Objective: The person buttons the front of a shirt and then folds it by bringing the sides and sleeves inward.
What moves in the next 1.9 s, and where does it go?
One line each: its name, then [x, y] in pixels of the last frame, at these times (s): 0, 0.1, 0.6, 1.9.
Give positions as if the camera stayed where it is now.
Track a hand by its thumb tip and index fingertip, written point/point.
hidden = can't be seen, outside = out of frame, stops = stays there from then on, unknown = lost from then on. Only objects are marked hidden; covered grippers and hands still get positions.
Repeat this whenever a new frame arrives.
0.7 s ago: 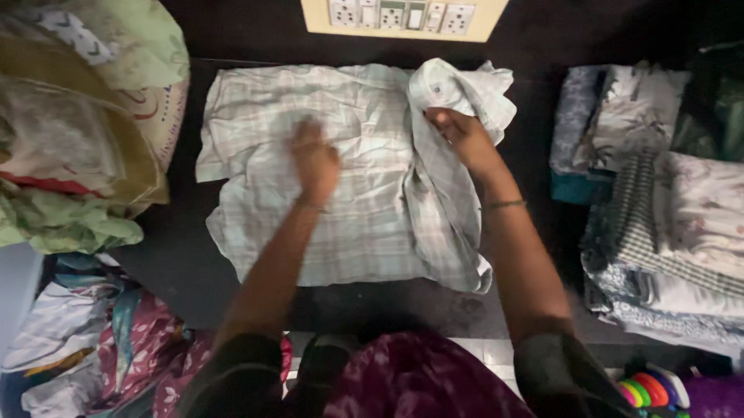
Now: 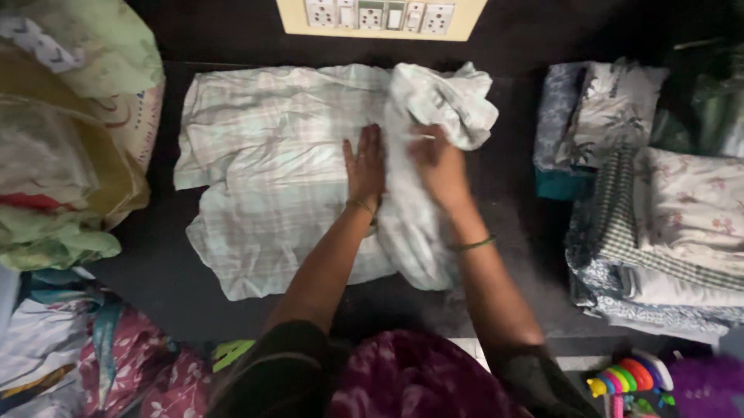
pale green plaid shirt: [331, 174] [326, 169] [320, 160] [321, 168]
left hand: [394, 164]/[382, 138] [398, 166]/[389, 144] [335, 172]/[337, 173] [396, 132]/[407, 132]
right hand: [408, 152]/[410, 141] [360, 175]/[347, 161] [374, 161]/[398, 126] [469, 188]/[473, 183]

